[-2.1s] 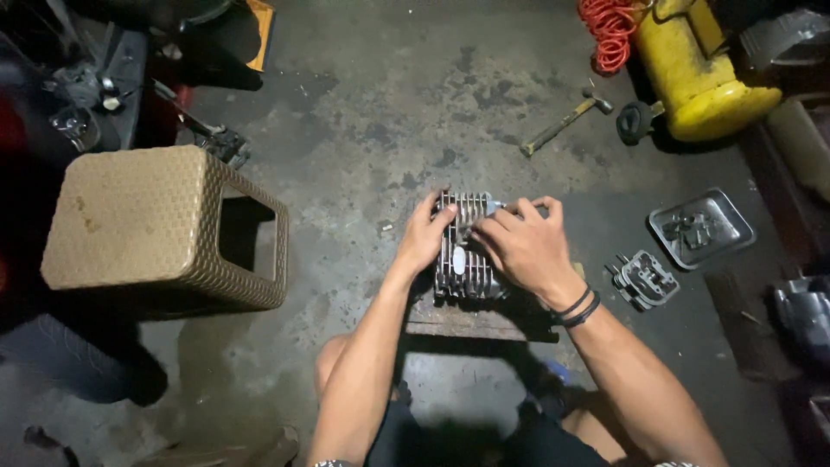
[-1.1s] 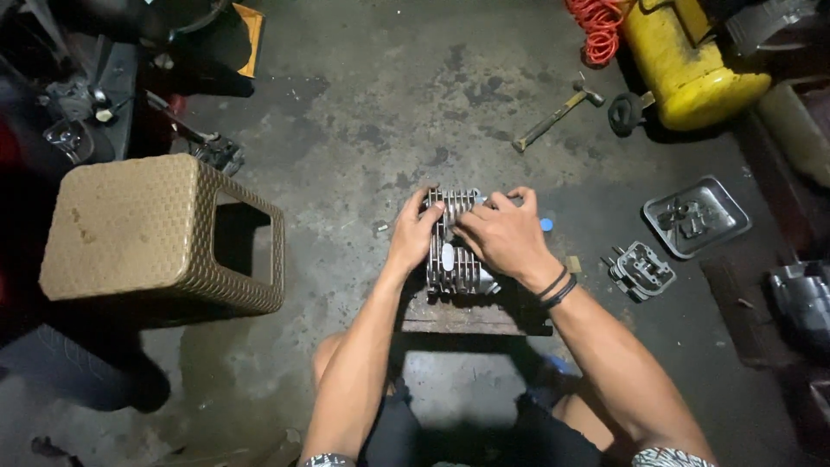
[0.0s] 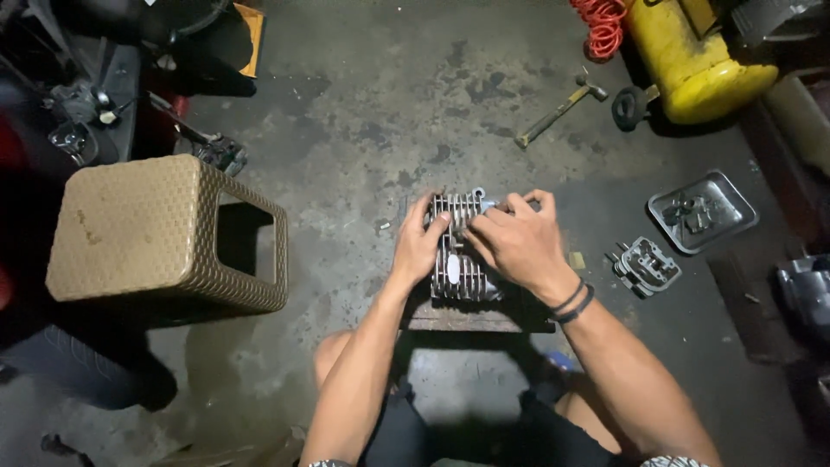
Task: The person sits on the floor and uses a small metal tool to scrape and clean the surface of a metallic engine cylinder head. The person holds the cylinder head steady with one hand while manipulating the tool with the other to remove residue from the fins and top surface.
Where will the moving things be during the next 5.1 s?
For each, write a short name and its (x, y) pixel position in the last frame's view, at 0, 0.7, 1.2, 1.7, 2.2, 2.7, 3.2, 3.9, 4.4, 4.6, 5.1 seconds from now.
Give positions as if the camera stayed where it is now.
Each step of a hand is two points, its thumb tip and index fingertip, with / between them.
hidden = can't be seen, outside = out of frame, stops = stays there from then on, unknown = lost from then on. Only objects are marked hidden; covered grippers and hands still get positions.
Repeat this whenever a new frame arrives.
right hand: (467, 231)/(482, 229) (470, 227)/(478, 226) (477, 222)/(482, 224) (475, 225)/(479, 221) (472, 231)/(479, 226) (475, 227)/(482, 224) (489, 223)/(502, 218) (473, 231)/(479, 227) (473, 235)/(472, 224) (468, 234)/(468, 223) (466, 237)/(465, 227)

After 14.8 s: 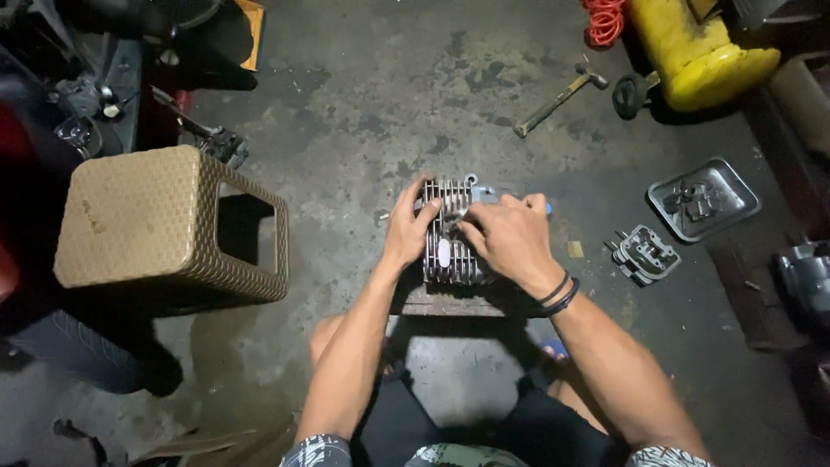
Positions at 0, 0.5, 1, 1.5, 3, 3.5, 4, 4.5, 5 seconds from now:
small metal scraping tool: (456, 222) (460, 219) (465, 226) (496, 243) (465, 239) (462, 240) (464, 233) (466, 239) (465, 242)
left hand: (440, 202)/(429, 177) (441, 202)/(427, 176) (452, 213)/(440, 178) (445, 219)/(436, 187) (451, 224)/(445, 189) stops
right hand: (464, 224)/(472, 220) (474, 220)/(482, 222) (478, 221)/(480, 216) (511, 245)/(507, 234) (472, 244)/(477, 246) (465, 244)/(475, 249) (476, 232)/(490, 242) (487, 247)/(476, 238) (471, 241)/(491, 263)

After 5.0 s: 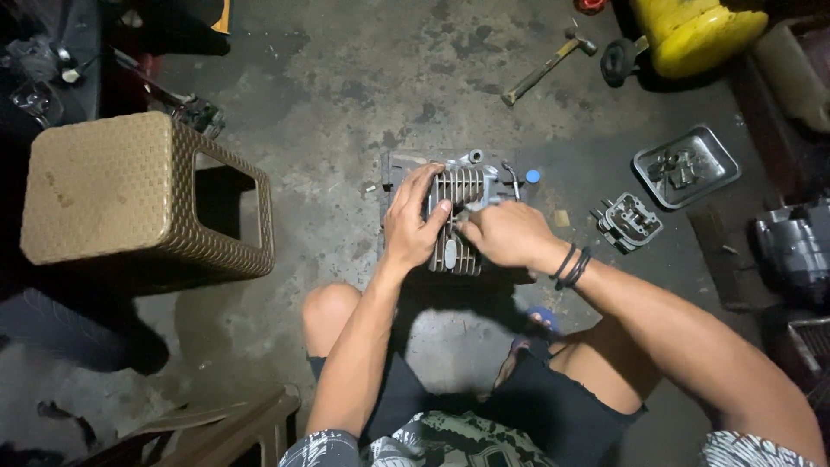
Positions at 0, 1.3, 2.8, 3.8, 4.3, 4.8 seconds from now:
right hand: (465, 224)/(486, 245) (485, 224)/(486, 223) (486, 218)/(486, 219) (480, 228)/(486, 221) (480, 220)/(488, 225) (479, 225)/(470, 223)

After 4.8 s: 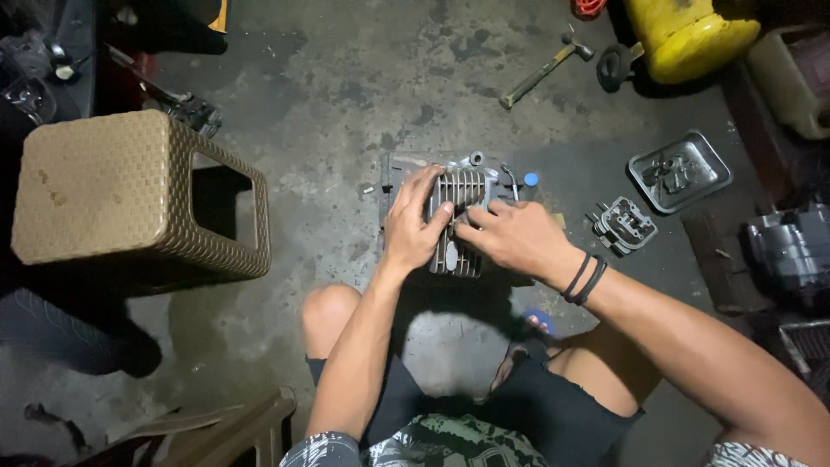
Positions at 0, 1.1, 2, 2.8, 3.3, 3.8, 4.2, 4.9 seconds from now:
left hand: (451, 207)/(442, 171) (453, 206)/(443, 170) (453, 207)/(443, 170) (453, 207)/(442, 171) (452, 207)/(442, 171) (453, 207)/(444, 170) (454, 207)/(443, 172) (461, 224)/(439, 172)
right hand: (476, 227)/(467, 225) (473, 223)/(486, 222) (477, 226)/(475, 226) (481, 230)/(475, 227) (475, 227)/(471, 222) (473, 225)/(490, 227) (475, 223)/(484, 224) (475, 225)/(493, 232)

